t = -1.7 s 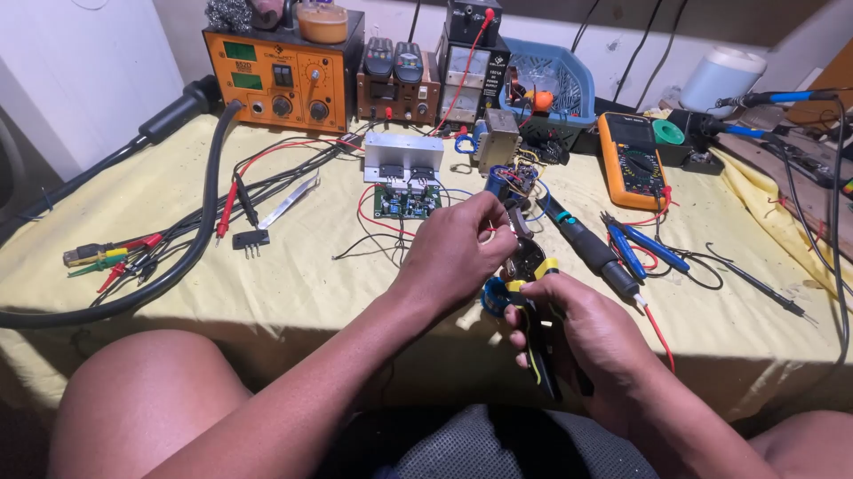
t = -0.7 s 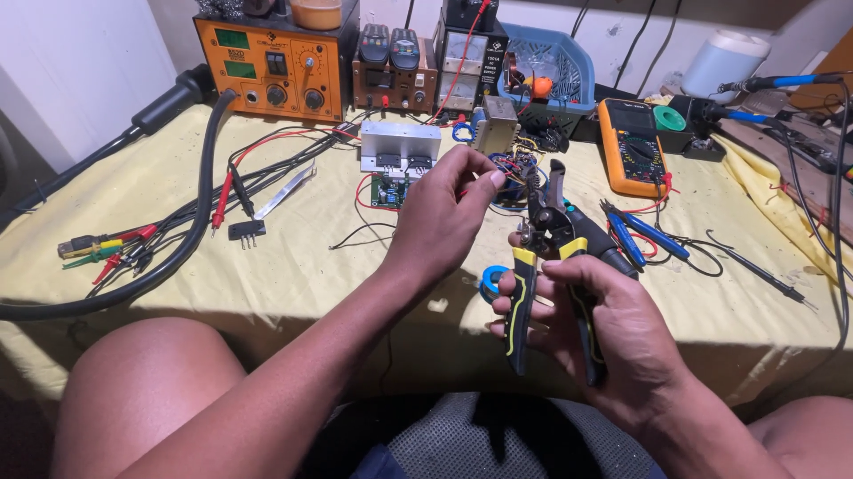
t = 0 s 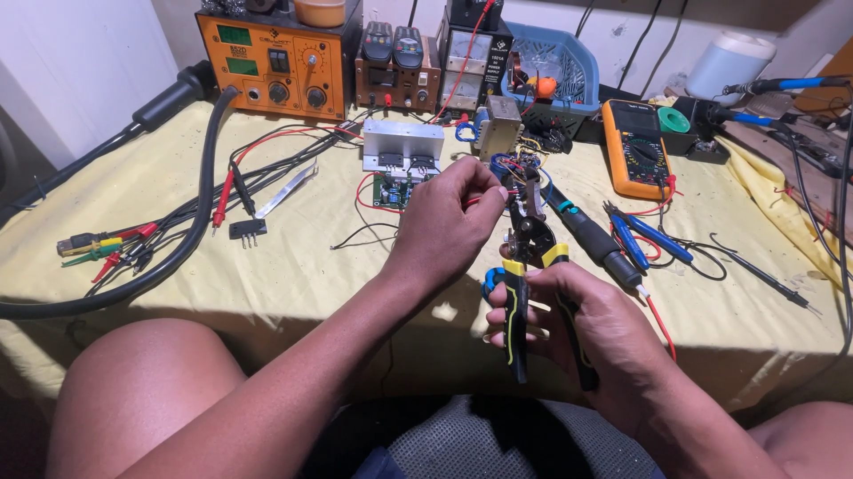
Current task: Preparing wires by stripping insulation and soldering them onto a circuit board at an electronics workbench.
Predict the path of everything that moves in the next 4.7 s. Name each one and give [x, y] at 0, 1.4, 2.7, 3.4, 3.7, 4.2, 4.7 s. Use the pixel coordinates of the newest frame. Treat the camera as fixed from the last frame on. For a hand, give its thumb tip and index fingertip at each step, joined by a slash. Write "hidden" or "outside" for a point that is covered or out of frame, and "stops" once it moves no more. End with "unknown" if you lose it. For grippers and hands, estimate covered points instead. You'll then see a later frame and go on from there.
thin red wire: [386, 209] [384, 209] [384, 210] [382, 209] [381, 209] [380, 224] [375, 222]
left hand: [498, 190]/[490, 206] [486, 206]/[483, 211] [489, 197]/[483, 208] [485, 204]/[480, 211] [484, 196]/[492, 204] [497, 201]/[495, 209] [504, 179]/[496, 188]
right hand: [530, 280]/[507, 286] [509, 279]/[514, 290] [511, 277]/[519, 280] [505, 280]/[521, 290] [504, 283]/[507, 284] [520, 288]/[521, 289] [516, 274]/[517, 281]

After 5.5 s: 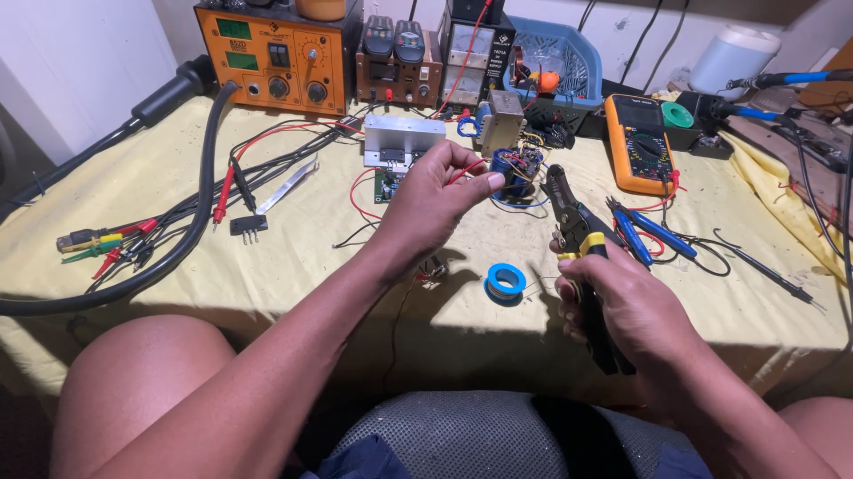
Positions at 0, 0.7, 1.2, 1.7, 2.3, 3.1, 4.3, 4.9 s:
black and yellow wire stripper: [585, 255] [618, 258] [614, 253] [616, 253] [634, 248] [648, 252] [728, 255] [700, 258]
thin red wire: [377, 217] [390, 221] [389, 221] [392, 221] stops
left hand: [501, 181]/[489, 172] [509, 206]/[504, 197] [504, 212]/[501, 198] [505, 217]/[504, 207] [501, 217]/[503, 215] [513, 249]/[513, 237] [510, 222]/[524, 219] [512, 210]/[511, 217]
right hand: [559, 265]/[558, 269] [584, 250]/[558, 245] [627, 213]/[567, 229] [633, 221]/[567, 217] [654, 200]/[583, 221] [673, 210]/[615, 216] [690, 272]/[735, 226] [679, 262]/[714, 233]

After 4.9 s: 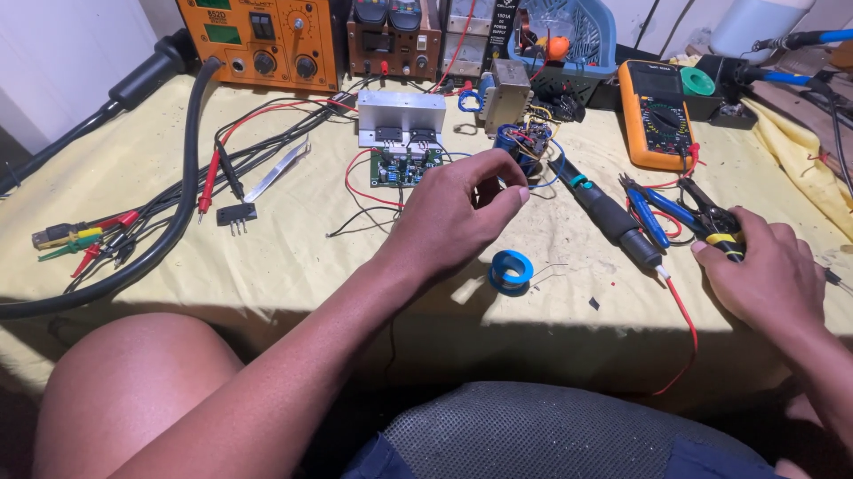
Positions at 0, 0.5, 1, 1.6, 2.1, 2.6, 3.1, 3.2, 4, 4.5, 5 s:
thin red wire: [392, 205] [392, 205] [392, 205] [392, 205] [392, 205] [392, 205] [392, 205] [392, 205] [401, 239] [387, 230] [379, 231]
left hand: [523, 190]/[521, 198] [528, 197]/[525, 199] [533, 198]/[532, 183] [526, 203]/[526, 203] [521, 206]/[525, 205] [529, 226]/[535, 218] [434, 182]/[407, 191] [409, 191]/[393, 200] [386, 199]/[374, 203] [381, 176]/[385, 172] [387, 161]/[383, 166]

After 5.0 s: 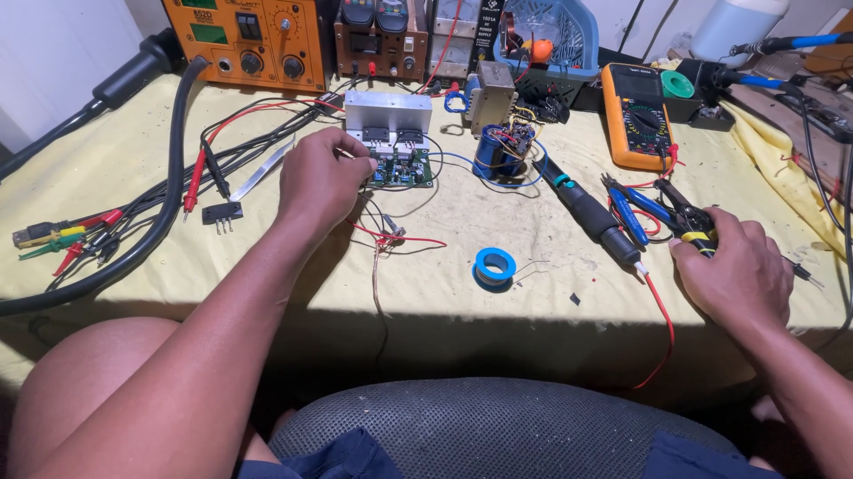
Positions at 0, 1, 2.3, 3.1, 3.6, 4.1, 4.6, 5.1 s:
thin red wire: [363, 229] [353, 219] [356, 146] [421, 152] [346, 91] [313, 176] [308, 174] [325, 161]
left hand: [372, 161]/[368, 165] [355, 241]/[365, 223] [364, 162]/[352, 167] [420, 141]/[406, 166] [338, 105]/[356, 100] [333, 86]/[347, 80] [327, 75]/[338, 75] [348, 88]/[349, 100]

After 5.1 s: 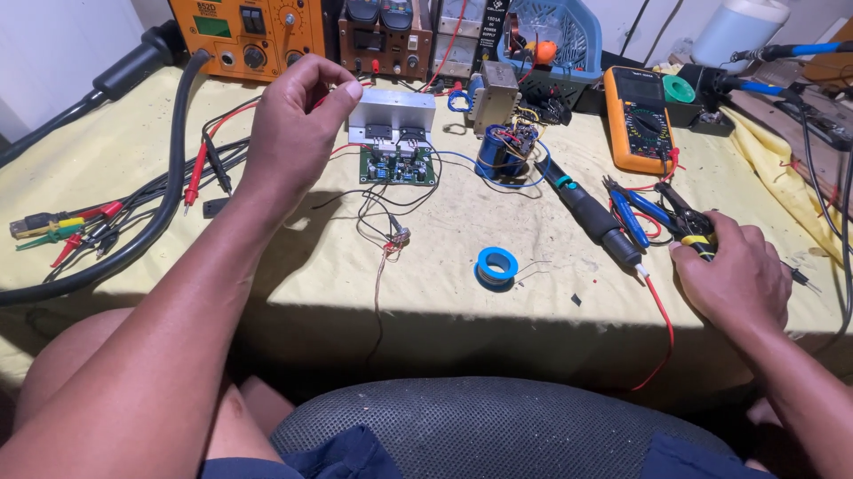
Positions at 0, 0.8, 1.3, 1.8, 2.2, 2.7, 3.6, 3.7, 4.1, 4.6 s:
thin red wire: [331, 157] [345, 140] [369, 191] stops
green circuit board with aluminium heatsink: [395, 137] [395, 137] [395, 137] [391, 135] [393, 120] [395, 111] [389, 114] [389, 114] [390, 123] [391, 136]
left hand: [354, 85]/[355, 97] [362, 96]/[355, 131] [343, 87]/[341, 90] [363, 112]/[359, 87] [367, 94]/[354, 58] [367, 78]/[357, 57] [352, 93]/[351, 58] [352, 92]/[351, 60] [357, 94]/[354, 72] [356, 115]/[350, 97]

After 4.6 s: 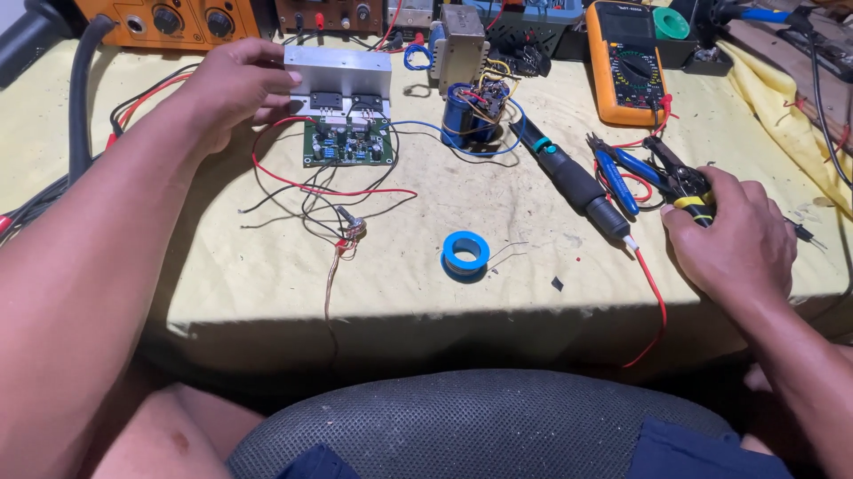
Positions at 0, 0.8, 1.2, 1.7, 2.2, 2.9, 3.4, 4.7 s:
black and yellow wire stripper: [690, 197] [690, 197] [690, 197] [690, 197] [690, 197] [690, 197] [695, 194] [732, 173]
thin red wire: [296, 184] [263, 142] [278, 137] [372, 28] [353, 48] [278, 172] [306, 183] [306, 183]
left hand: [300, 84]/[291, 61] [401, 205]/[401, 193] [424, 67]/[441, 92] [374, 31]/[393, 27] [350, 59]/[366, 56] [420, 161]/[426, 155] [498, 153]/[495, 144] [536, 131]/[520, 139]
right hand: [671, 206]/[703, 171] [674, 204]/[701, 169] [678, 206]/[698, 166] [677, 204]/[697, 168] [675, 204]/[696, 167] [674, 203]/[694, 170] [670, 206]/[693, 171] [705, 185]/[729, 157]

